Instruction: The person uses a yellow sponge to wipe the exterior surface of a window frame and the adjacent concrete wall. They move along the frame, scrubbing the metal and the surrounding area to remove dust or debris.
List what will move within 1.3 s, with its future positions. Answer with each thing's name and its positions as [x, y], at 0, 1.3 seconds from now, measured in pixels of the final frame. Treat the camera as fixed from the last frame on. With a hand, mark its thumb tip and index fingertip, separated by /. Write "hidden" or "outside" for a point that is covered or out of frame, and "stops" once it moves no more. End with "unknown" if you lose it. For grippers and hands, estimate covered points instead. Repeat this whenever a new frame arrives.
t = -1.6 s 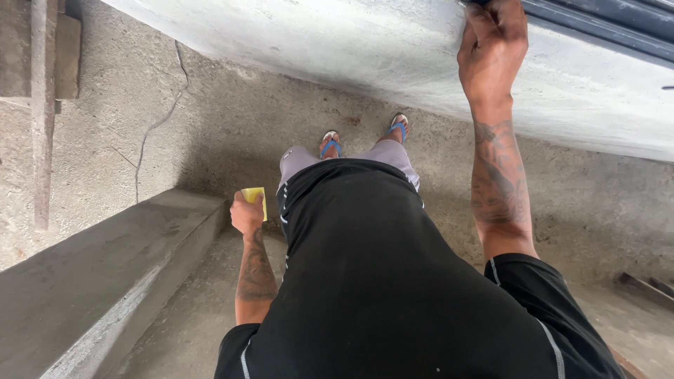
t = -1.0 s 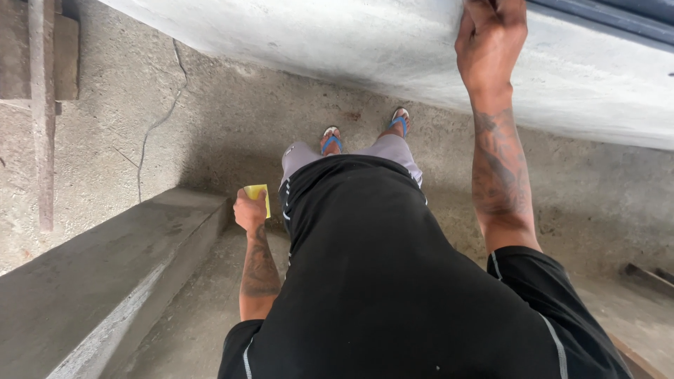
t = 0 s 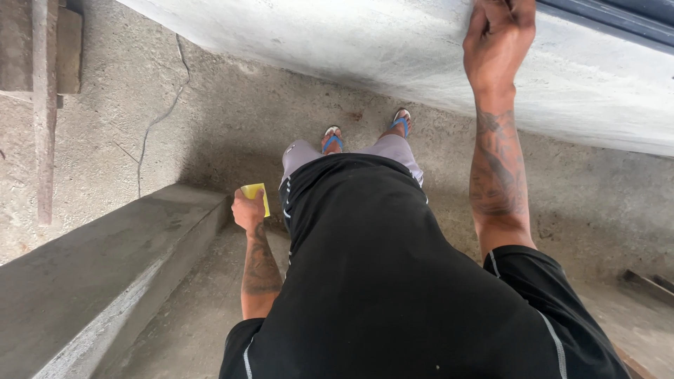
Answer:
right hand: [488, 3]/outside [464, 3]/[462, 21]

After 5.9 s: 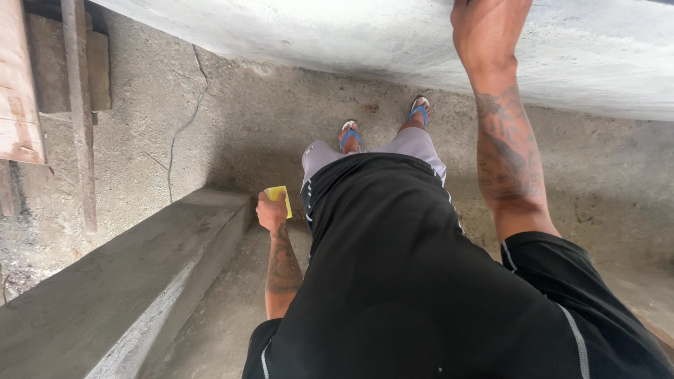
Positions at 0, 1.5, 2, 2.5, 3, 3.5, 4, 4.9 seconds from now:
left hand: [283, 189]/[267, 196] [283, 184]/[268, 189] [282, 181]/[266, 186] [279, 178]/[266, 186] [285, 185]/[271, 190] [281, 178]/[267, 184] stops

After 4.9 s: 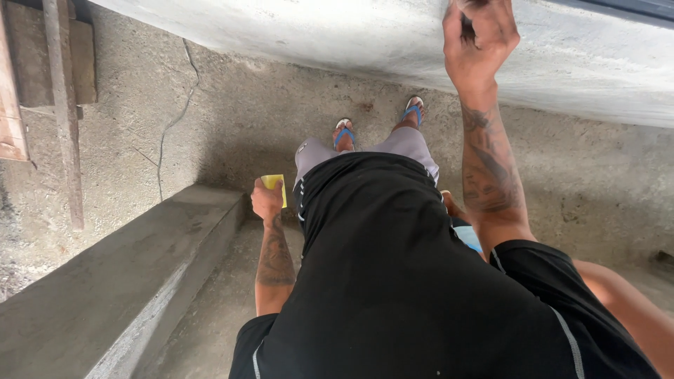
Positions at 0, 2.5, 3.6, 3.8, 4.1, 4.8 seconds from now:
yellow sponge: [275, 186] hidden hidden [340, 34] [303, 139] [286, 160]

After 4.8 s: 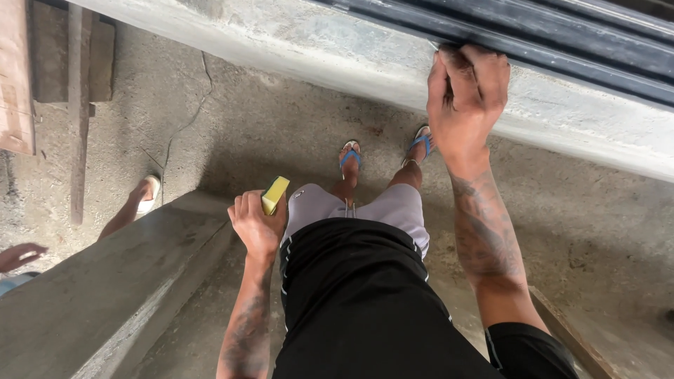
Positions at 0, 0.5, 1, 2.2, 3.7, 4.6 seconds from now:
left hand: [279, 194]/[265, 200] [281, 197]/[265, 204] [283, 199]/[267, 204] [289, 198]/[270, 206] [294, 195]/[275, 201] [296, 194]/[276, 200]

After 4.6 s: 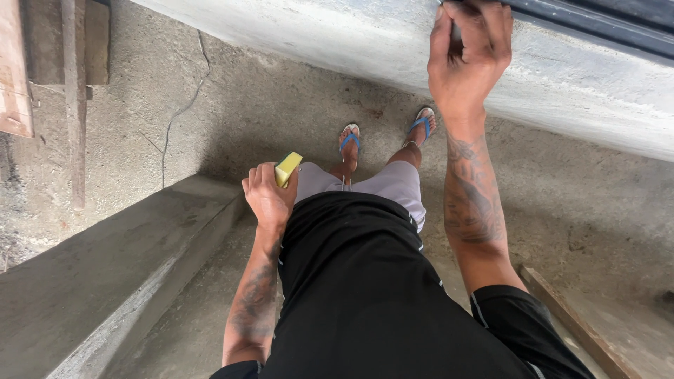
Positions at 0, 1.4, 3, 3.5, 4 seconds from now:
yellow sponge: [286, 168] [280, 170] [295, 29] hidden hidden
left hand: [297, 169]/[277, 175] [288, 169]/[271, 176] [297, 37]/[279, 23] unknown
right hand: [449, 10]/[445, 7] outside unknown

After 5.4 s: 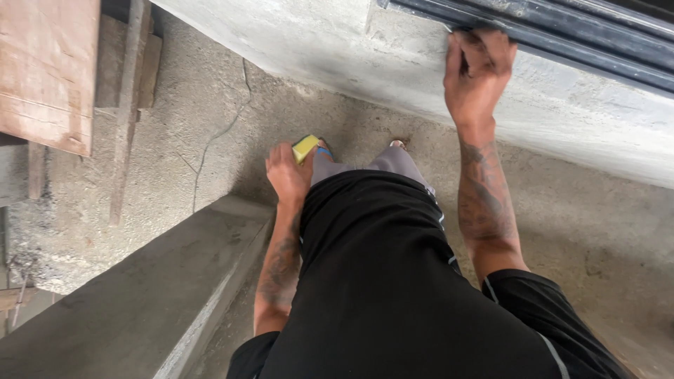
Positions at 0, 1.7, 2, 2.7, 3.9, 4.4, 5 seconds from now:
yellow sponge: [304, 147] [493, 107] [498, 108] [305, 163] [297, 154] [302, 155] [303, 152]
left hand: [315, 147]/[293, 154] [496, 118]/[490, 96] [498, 118]/[493, 97] [316, 162]/[296, 166] [309, 154]/[288, 160] [313, 156]/[292, 160] [313, 153]/[294, 155]

